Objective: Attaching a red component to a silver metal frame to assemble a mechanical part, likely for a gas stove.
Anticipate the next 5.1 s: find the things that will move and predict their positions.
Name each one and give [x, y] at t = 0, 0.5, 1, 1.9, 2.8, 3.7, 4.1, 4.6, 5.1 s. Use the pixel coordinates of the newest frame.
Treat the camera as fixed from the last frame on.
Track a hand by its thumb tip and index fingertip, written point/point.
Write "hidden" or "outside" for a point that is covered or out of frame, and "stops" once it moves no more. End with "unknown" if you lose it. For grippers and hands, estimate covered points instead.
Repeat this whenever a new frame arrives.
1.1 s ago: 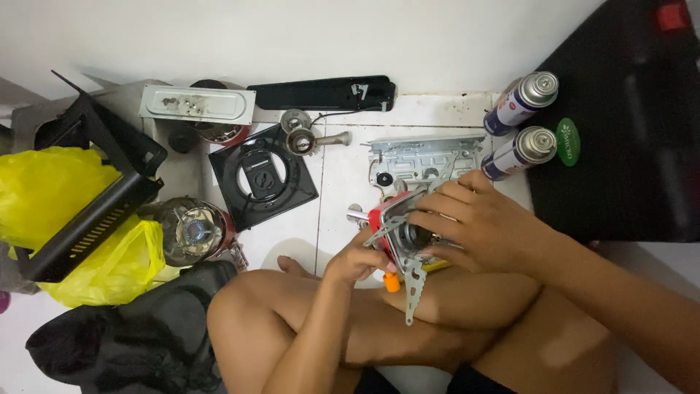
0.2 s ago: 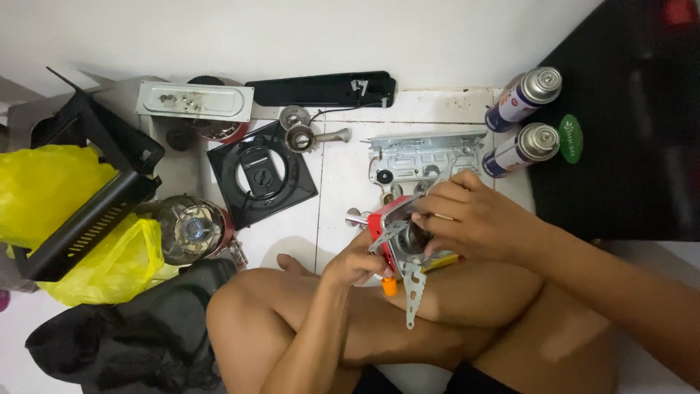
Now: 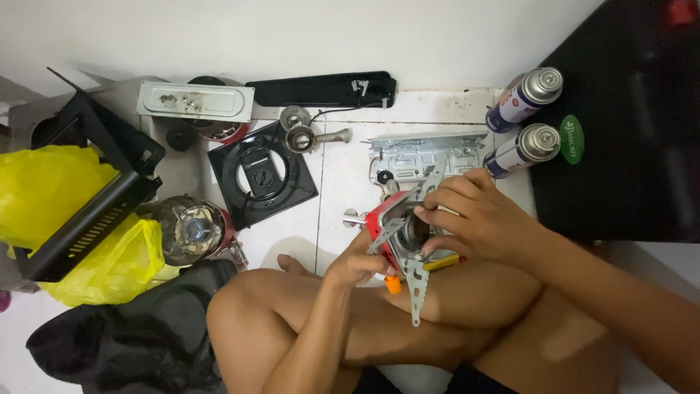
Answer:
red portable gas stove with silver supports: [400, 232] [401, 219] [408, 222] [401, 238] [400, 238] [360, 203] [374, 207] [361, 207] [373, 204]
left hand: [385, 278]/[401, 242] [390, 237]/[397, 236] [416, 256]/[401, 214] [394, 273]/[406, 219] [386, 270]/[402, 227] [344, 209]/[350, 190] [365, 216]/[342, 196] [338, 222]/[346, 209] [368, 214]/[336, 206]
right hand: [420, 250]/[426, 218] [425, 257]/[431, 186] [433, 199]/[406, 198] [410, 259]/[418, 212] [440, 229]/[422, 208] [403, 260]/[409, 186] [416, 242]/[414, 207] [412, 241]/[408, 190] [408, 246]/[409, 228]

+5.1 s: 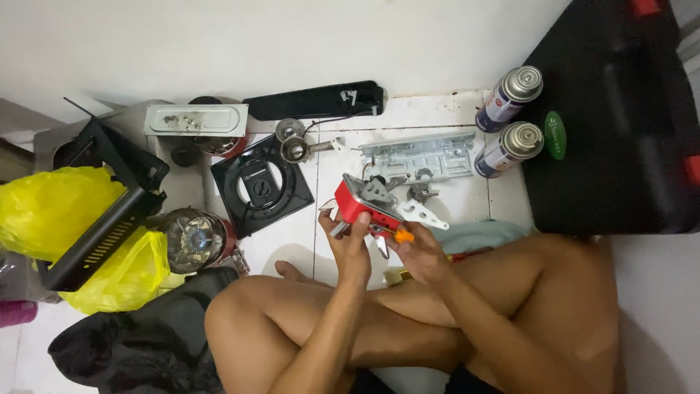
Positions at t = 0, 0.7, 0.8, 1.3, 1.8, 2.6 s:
red portable gas stove with silver supports: [367, 208] [427, 196] [432, 195] [444, 189] [438, 189] [411, 194]
left hand: [363, 218]/[333, 210] [431, 251]/[383, 183] [430, 250]/[394, 184] [417, 228]/[382, 178] [387, 209]/[384, 201] [384, 213]/[397, 212]
right hand: [403, 248]/[404, 231] [457, 196]/[433, 199] [461, 190]/[434, 197] [466, 184]/[440, 186] [459, 196]/[438, 208] [426, 217]/[410, 210]

